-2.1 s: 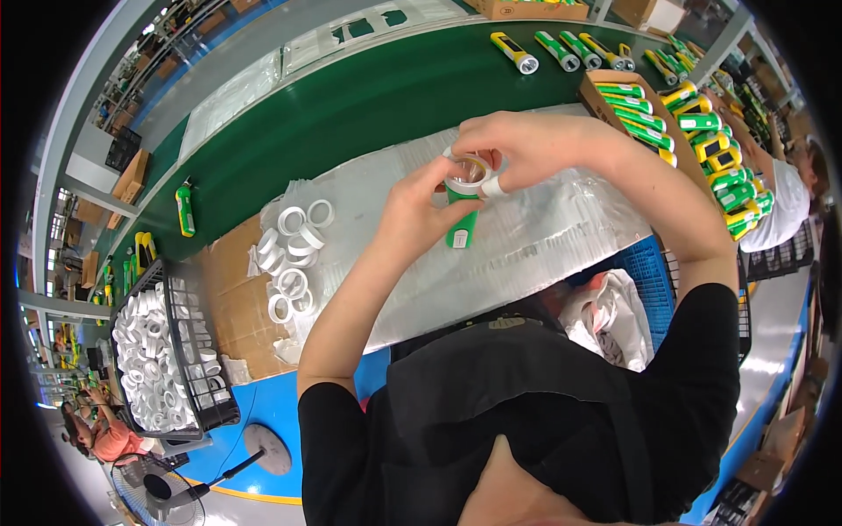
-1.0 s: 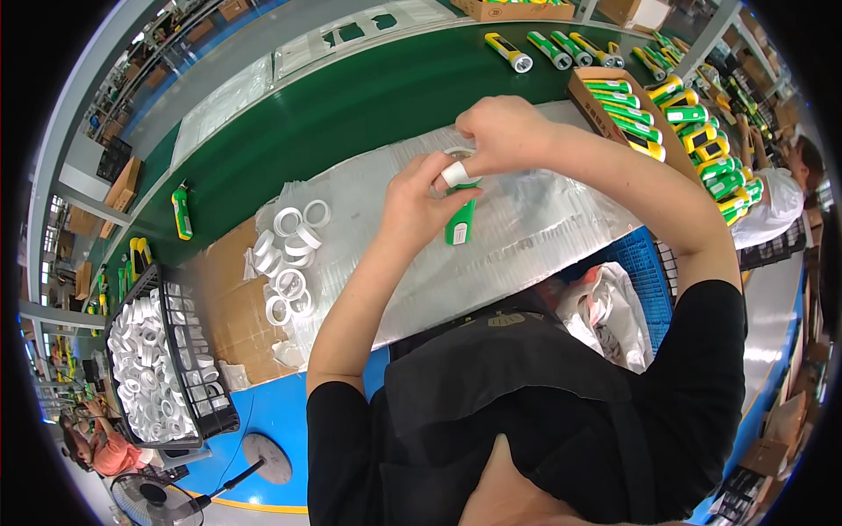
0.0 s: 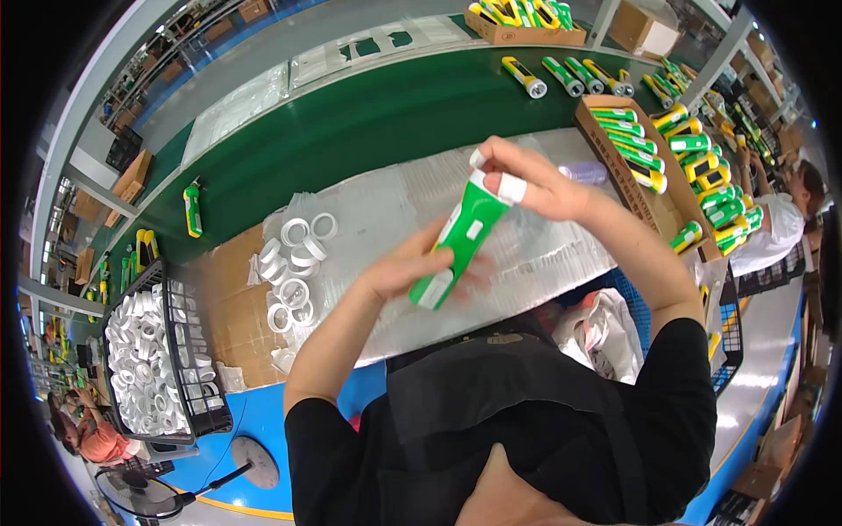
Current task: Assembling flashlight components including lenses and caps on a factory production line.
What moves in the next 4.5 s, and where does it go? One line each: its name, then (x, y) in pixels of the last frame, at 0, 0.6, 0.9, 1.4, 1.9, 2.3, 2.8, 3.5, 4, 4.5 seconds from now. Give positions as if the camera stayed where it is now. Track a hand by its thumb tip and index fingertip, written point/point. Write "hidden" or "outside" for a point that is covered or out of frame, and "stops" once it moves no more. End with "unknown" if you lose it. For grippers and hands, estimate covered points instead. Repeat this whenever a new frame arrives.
green and yellow flashlight: (462, 237) (401, 155) (473, 71) (539, 73) stops
green and yellow flashlight: (193, 210) (193, 210) (191, 200) (314, 137) (489, 274) (513, 277) (558, 265) (493, 269) (431, 251) (434, 222)
white ring cap: (492, 181) (409, 126) (495, 77) (553, 85) stops
left hand: (456, 252)/(461, 206) (405, 187)/(392, 158) (228, 190)/(203, 177) (319, 171)/(304, 162) (458, 202)/(459, 183) (500, 232)/(510, 229) (521, 208)/(516, 179) (464, 250)/(481, 223) (400, 214)/(402, 196) (388, 207)/(379, 196)
right hand: (483, 182)/(474, 178) (419, 126)/(412, 126) (490, 74)/(503, 73) (398, 123)/(391, 131) (472, 259)/(446, 246) (487, 245)/(469, 239) (555, 228)/(534, 221) (464, 252)/(450, 241) (428, 225)/(415, 213) (418, 211)/(415, 190)

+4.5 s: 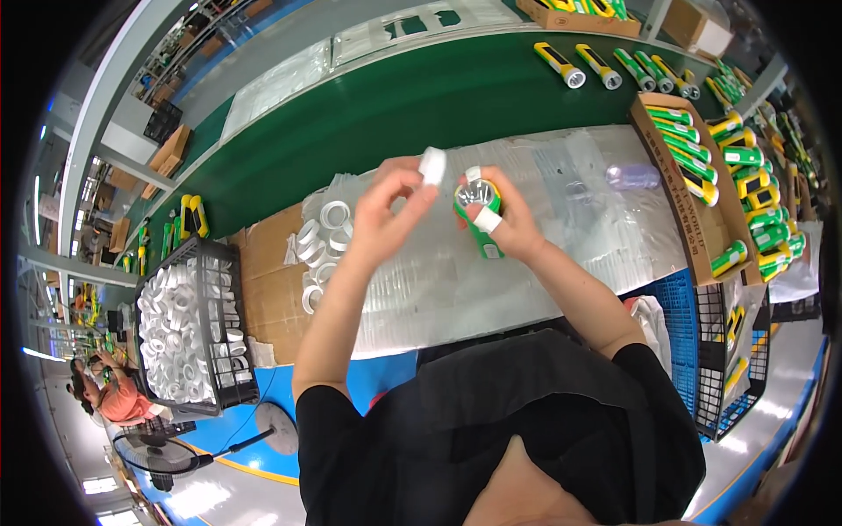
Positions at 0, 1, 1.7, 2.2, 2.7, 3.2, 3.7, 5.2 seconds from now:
green and yellow flashlight: (483, 226) (505, 236) (505, 234) (504, 244) (490, 233) (491, 239) (519, 69) (557, 70)
yellow and green flashlight: (200, 216) (200, 216) (200, 216) (200, 216) (200, 216) (200, 216) (200, 216) (543, 297)
white ring cap: (433, 167) (516, 194) (519, 192) (516, 200) (475, 193) (463, 200) (520, 86) (553, 83)
left hand: (434, 199)/(426, 187) (511, 225)/(505, 191) (525, 217)/(517, 190) (526, 215)/(520, 185) (494, 206)/(476, 183) (485, 206)/(482, 193) (293, 153)/(270, 138) (548, 250)/(564, 247)
right hand: (466, 206)/(463, 182) (518, 203)/(514, 171) (526, 205)/(531, 180) (519, 206)/(531, 175) (479, 233)/(489, 202) (481, 273)/(472, 265) (548, 73)/(528, 57) (523, 274)/(517, 247)

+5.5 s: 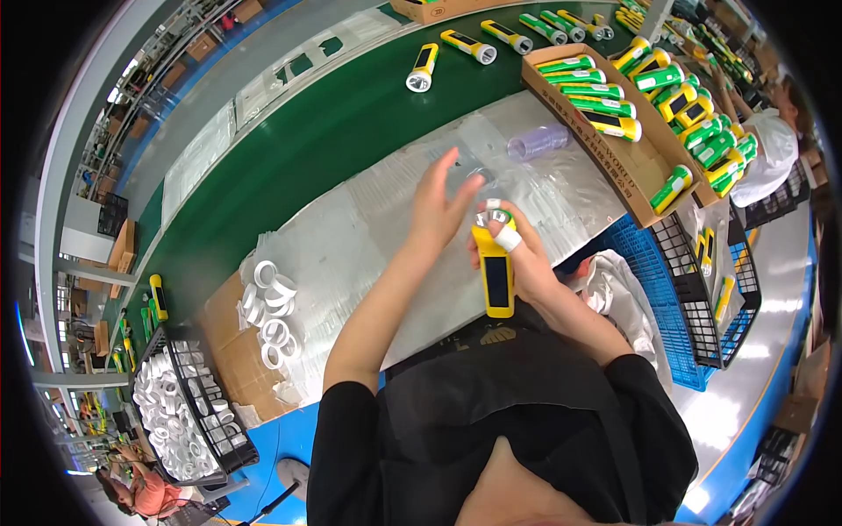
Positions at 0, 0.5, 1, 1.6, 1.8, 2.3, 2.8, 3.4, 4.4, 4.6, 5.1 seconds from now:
yellow and green flashlight: (495, 270) (478, 270) (389, 279) (393, 247) (394, 249) (393, 243) (398, 247) (398, 244) (392, 274) (378, 189) (436, 65)
white ring cap: hidden hidden hidden (341, 224) (352, 223) (386, 203) (393, 203) (389, 197) (404, 207) (378, 157) (458, 69)
left hand: (473, 185)/(457, 152) (442, 235)/(450, 202) (346, 255)/(340, 236) (361, 250)/(346, 234) (374, 252)/(359, 229) (403, 240)/(387, 206) (414, 229)/(396, 206) (413, 221)/(395, 195) (404, 277)/(426, 232) (382, 219)/(370, 185) (186, 271)/(167, 276)
right hand: (491, 223)/(476, 211) (458, 237)/(444, 220) (365, 247)/(357, 235) (364, 241)/(355, 210) (366, 242)/(355, 208) (410, 218)/(387, 186) (422, 203)/(409, 191) (388, 214)/(397, 174) (397, 211)/(373, 199) (381, 161)/(377, 159) (448, 67)/(465, 56)

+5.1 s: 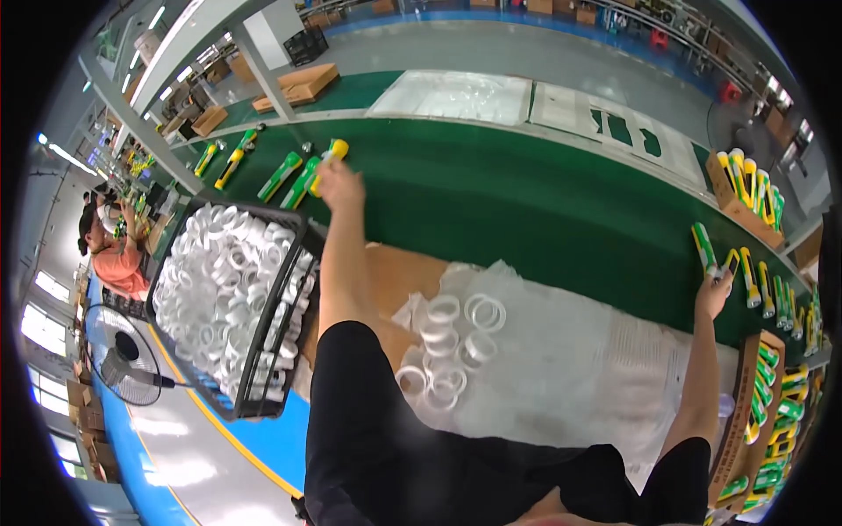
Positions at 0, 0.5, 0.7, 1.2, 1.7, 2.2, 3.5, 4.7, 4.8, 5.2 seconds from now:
yellow and green flashlight: (329, 166) (453, 166) (642, 359) (630, 520) (677, 515) (681, 516) (649, 485) (673, 520) (670, 517) (666, 513)
white ring cap: (714, 274) (722, 289) stops
white ring cap: hidden hidden hidden hidden hidden hidden (457, 280) (657, 408) stops
left hand: (355, 176)/(332, 160) (436, 193)/(431, 197) (562, 337)/(557, 327) (626, 424)/(629, 428) (678, 413)/(685, 391) (664, 446)/(683, 426) (497, 309)/(496, 279) (633, 430)/(659, 407) (635, 430)/(658, 407) (641, 429)/(659, 410)
right hand: (711, 264)/(724, 267) (637, 276)/(630, 258) (634, 290)/(608, 279) (607, 474)/(592, 448) (672, 451)/(663, 430) (667, 464)/(660, 437) (608, 402)/(611, 374) (656, 427)/(676, 395) (660, 427)/(669, 398) (660, 424)/(668, 409)

